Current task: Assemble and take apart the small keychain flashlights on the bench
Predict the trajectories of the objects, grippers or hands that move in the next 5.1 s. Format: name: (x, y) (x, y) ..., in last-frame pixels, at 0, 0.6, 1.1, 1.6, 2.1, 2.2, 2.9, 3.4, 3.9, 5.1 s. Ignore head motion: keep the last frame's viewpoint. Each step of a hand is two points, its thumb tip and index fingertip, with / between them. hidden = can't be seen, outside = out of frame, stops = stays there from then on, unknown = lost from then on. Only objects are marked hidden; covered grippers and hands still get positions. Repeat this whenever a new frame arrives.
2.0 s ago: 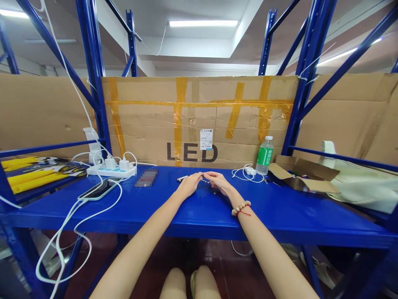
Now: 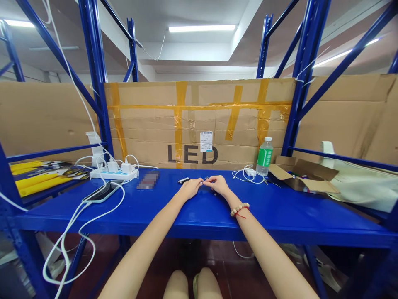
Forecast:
left hand: (202, 183)/(203, 184) (202, 184)/(204, 185) (202, 184)/(202, 184) (202, 183)/(203, 182) (202, 183)/(203, 184) (202, 183)/(203, 184) (202, 182)/(204, 183) (203, 182)/(204, 182) (201, 178)/(204, 179) (204, 178)/(207, 177)
right hand: (202, 183)/(205, 183) (201, 184)/(204, 185) (201, 183)/(204, 185) (201, 181)/(205, 185) (201, 182)/(206, 185) (201, 182)/(206, 185) (202, 181)/(207, 185) (202, 179)/(209, 184) (202, 178)/(202, 177) (207, 172)/(205, 174)

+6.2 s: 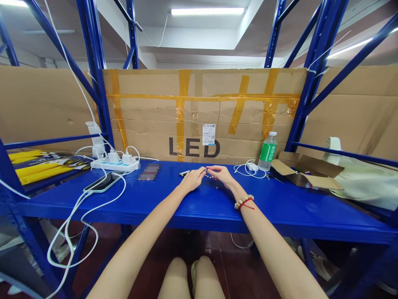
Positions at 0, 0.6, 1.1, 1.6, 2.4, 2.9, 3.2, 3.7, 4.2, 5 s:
right hand: (207, 171)/(205, 168) (206, 174)/(205, 172) (206, 174)/(205, 173) (205, 175)/(206, 175) (204, 173)/(208, 178) (205, 171)/(207, 174) (205, 171)/(207, 172) (206, 172)/(206, 170) (206, 172)/(205, 171) (205, 175)/(207, 176)

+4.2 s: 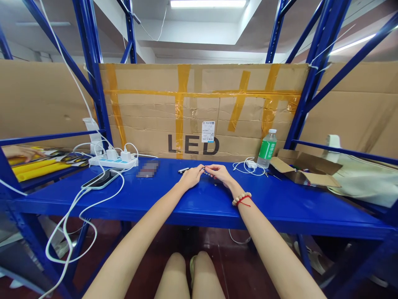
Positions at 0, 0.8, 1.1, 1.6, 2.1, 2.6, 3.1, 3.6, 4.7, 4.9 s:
right hand: (204, 169)/(204, 169) (204, 172)/(206, 174) (203, 174)/(206, 175) (203, 170)/(207, 175) (203, 169)/(207, 174) (204, 167)/(205, 169) (204, 169)/(206, 169) (204, 172)/(204, 171) (205, 176)/(206, 176) (204, 176)/(206, 176)

